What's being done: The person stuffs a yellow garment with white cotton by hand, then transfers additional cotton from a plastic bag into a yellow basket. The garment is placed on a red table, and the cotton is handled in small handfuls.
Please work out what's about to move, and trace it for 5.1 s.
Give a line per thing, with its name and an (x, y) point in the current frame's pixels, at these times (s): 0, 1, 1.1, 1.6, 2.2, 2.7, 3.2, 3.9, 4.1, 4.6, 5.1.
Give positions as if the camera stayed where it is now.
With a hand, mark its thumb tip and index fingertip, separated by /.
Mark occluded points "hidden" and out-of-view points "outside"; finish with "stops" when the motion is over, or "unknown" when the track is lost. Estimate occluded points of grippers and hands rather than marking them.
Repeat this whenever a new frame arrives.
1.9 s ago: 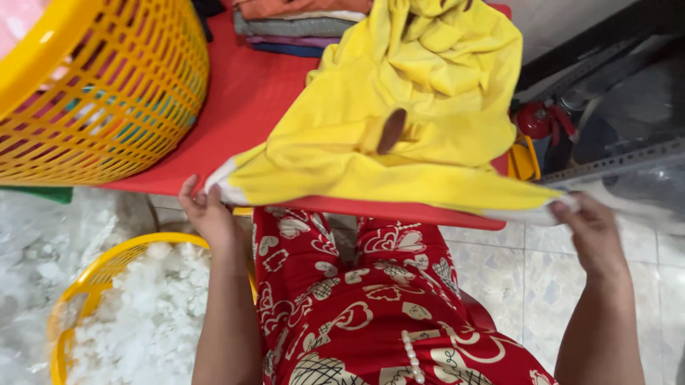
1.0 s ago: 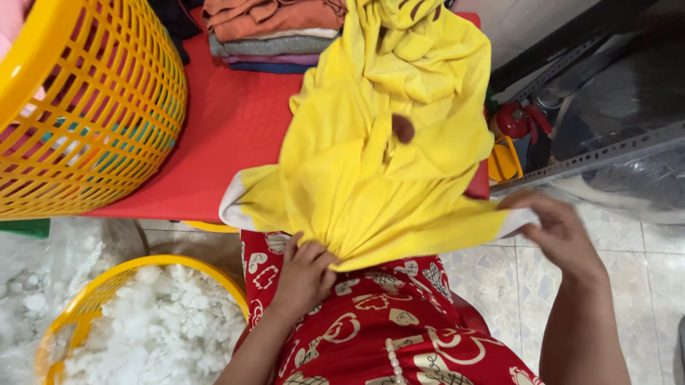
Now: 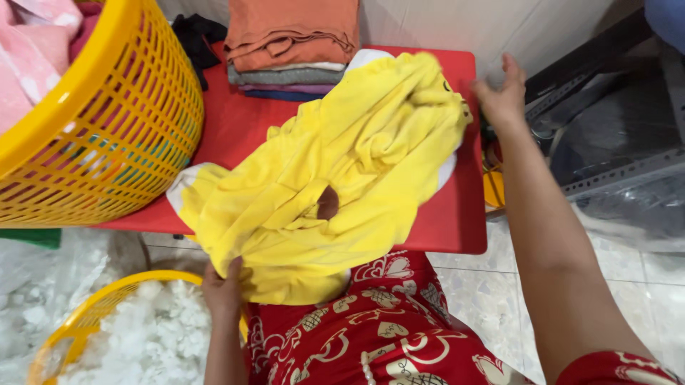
yellow plush garment: (326, 176) (332, 178) (329, 179) (352, 172) (357, 175) (335, 168) (376, 137) (432, 93) (430, 111) (423, 135) (423, 135)
left hand: (240, 257)/(231, 252) (202, 273)/(150, 257) (222, 281)/(159, 245) (236, 276)/(236, 251) (262, 284)/(264, 258) (169, 204)/(138, 191) (310, 196)/(274, 156) (426, 158)/(414, 130) (382, 179)/(373, 152) (242, 366)/(216, 337) outside/(217, 357)
right hand: (474, 79)/(506, 51) (506, 156)/(502, 153) (490, 162)/(496, 143) (532, 144)/(531, 137) (475, 198)/(478, 170) (434, 97)/(457, 54) (401, 153)/(393, 130) (451, 48)/(447, 36) (427, 98)/(425, 65) (397, 228)/(385, 205) (372, 241)/(364, 209)

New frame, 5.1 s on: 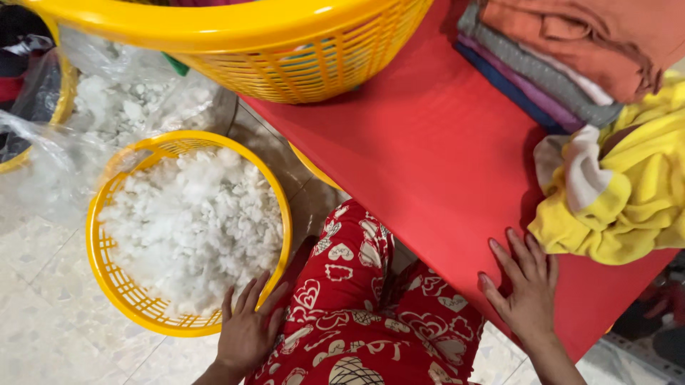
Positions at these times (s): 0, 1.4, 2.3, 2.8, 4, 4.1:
shallow yellow basket of cotton: (189, 233) (189, 233) (206, 258) (198, 256) (182, 260) (182, 260)
empty deep yellow basket: (312, 169) (312, 169) (336, 215) (322, 243) (332, 235) (332, 235)
clear plastic bag of cotton: (70, 166) (70, 166) (70, 166) (70, 166) (78, 216) (75, 223)
left hand: (279, 313)/(281, 283) (132, 351)/(75, 368) (177, 341)/(159, 330) (177, 328)/(171, 319) outside outside
right hand: (479, 278)/(493, 243) (330, 296)/(344, 258) (366, 254)/(364, 236) (337, 283)/(349, 252) (343, 336)/(347, 322) (343, 336)/(344, 321)

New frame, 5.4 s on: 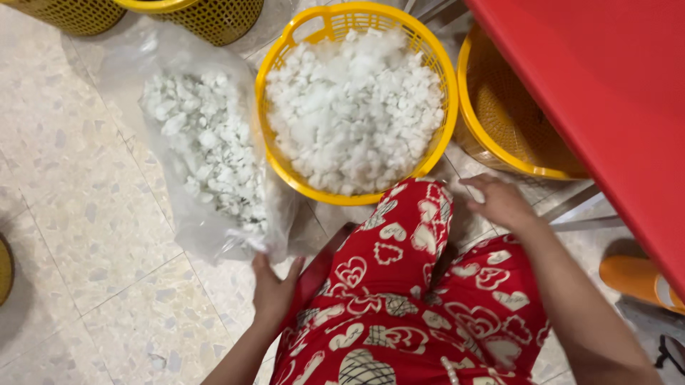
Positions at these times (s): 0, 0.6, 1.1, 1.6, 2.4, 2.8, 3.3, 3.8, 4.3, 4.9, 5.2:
shallow yellow basket of cotton: (356, 104) (356, 104) (356, 104) (356, 104) (355, 103) (338, 95) (338, 105) stops
clear plastic bag of cotton: (203, 144) (200, 145) (200, 145) (200, 145) (200, 145) (200, 145) (216, 179) (204, 227) (199, 234) (198, 219) (190, 213)
red plastic chair: (319, 273) (301, 317) (313, 357) (309, 370) (321, 372) (272, 316) stops
left hand: (303, 257)/(264, 244) (256, 332)/(269, 362) (285, 356)/(294, 356) (306, 282)/(310, 291) (335, 309)/(339, 316) (268, 253)/(263, 244) (253, 246)/(257, 242) (254, 276)/(239, 266) (266, 187)/(245, 168) (266, 181)/(267, 171) (184, 158)/(171, 152)
right hand: (465, 207)/(461, 183) (449, 199)/(438, 179) (385, 192)/(371, 175) (375, 197)/(359, 177) (367, 184)/(350, 166) (375, 201)/(356, 179) (298, 193)/(259, 182) (293, 211)/(291, 209) (249, 179)/(231, 145) (268, 154)/(255, 120) (290, 149)/(281, 114)

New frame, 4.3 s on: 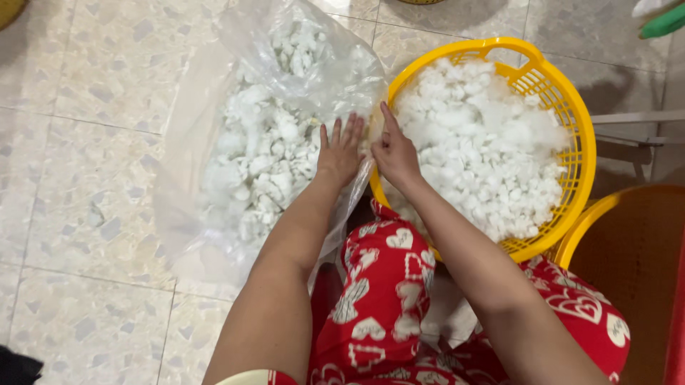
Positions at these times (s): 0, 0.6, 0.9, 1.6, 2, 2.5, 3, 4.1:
clear plastic bag of cotton: (273, 150) (281, 137) (288, 127) (277, 127) stops
handful of white cotton: hidden hidden hidden hidden hidden (470, 177) (359, 146) hidden
left hand: (362, 155)/(359, 121) (357, 145)/(362, 135) (323, 65)/(310, 45) (402, 110)/(376, 76) (443, 192)/(465, 147) (452, 164)/(455, 163) (343, 167)/(343, 141) (437, 179)/(457, 133)
right hand: (374, 146)/(388, 99) (415, 141)/(435, 100) (431, 151)/(456, 114) (427, 197)/(449, 150) (455, 185)/(457, 163) (486, 182)/(488, 167) (383, 157)/(380, 136) (463, 182)/(493, 146)

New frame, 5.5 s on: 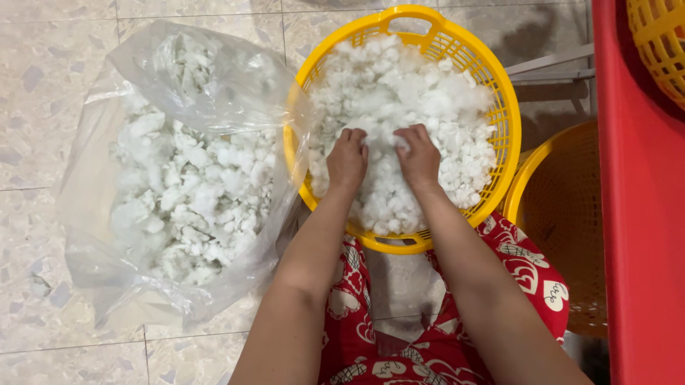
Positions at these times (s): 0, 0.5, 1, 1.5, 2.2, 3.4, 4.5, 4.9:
handful of white cotton: (382, 150) (360, 152) hidden hidden hidden hidden hidden hidden
handful of white cotton: hidden hidden hidden hidden (362, 173) (228, 196) hidden hidden
left hand: (366, 147)/(366, 136) (340, 161)/(340, 142) (230, 231)/(186, 205) (268, 198)/(226, 168) (355, 165)/(359, 164) (259, 212)/(247, 194) (348, 181)/(349, 184) (371, 190)/(367, 168)
right hand: (398, 148)/(397, 134) (375, 150)/(372, 140) (223, 236)/(194, 201) (305, 156)/(295, 139) (366, 193)/(374, 156) (258, 216)/(233, 168) (391, 192)/(391, 183) (380, 196)/(376, 176)

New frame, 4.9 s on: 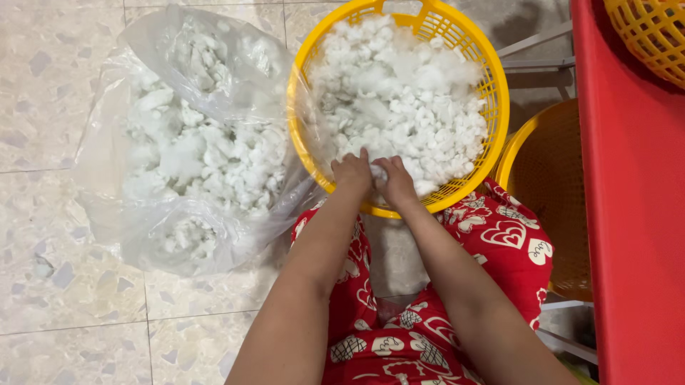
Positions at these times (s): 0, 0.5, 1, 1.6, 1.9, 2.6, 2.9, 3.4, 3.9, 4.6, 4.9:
clear plastic bag of cotton: (193, 144) (193, 144) (193, 144) (193, 144) (193, 144) (193, 144) (193, 144) (193, 144) (203, 157) (178, 141) (178, 141)
handful of white cotton: (377, 173) (384, 155) (239, 179) hidden hidden hidden hidden hidden hidden hidden hidden
handful of white cotton: hidden hidden hidden hidden hidden (367, 163) (362, 149) (210, 171) hidden hidden hidden
left hand: (369, 176)/(365, 156) (379, 162)/(376, 155) (238, 194)/(235, 175) (298, 179)/(275, 144) (334, 186)/(320, 146) (354, 166)/(359, 151) (356, 149)/(357, 143) (219, 178)/(185, 151) (249, 193)/(235, 172) (328, 173)/(321, 139) (349, 161)/(348, 142)
right hand: (378, 181)/(374, 161) (380, 156)/(381, 147) (245, 190)/(237, 175) (330, 152)/(324, 133) (370, 194)/(359, 155) (374, 159)/(370, 154) (361, 144)/(359, 139) (217, 184)/(199, 160) (243, 149)/(242, 118) (337, 142)/(329, 106) (363, 169)/(352, 152)

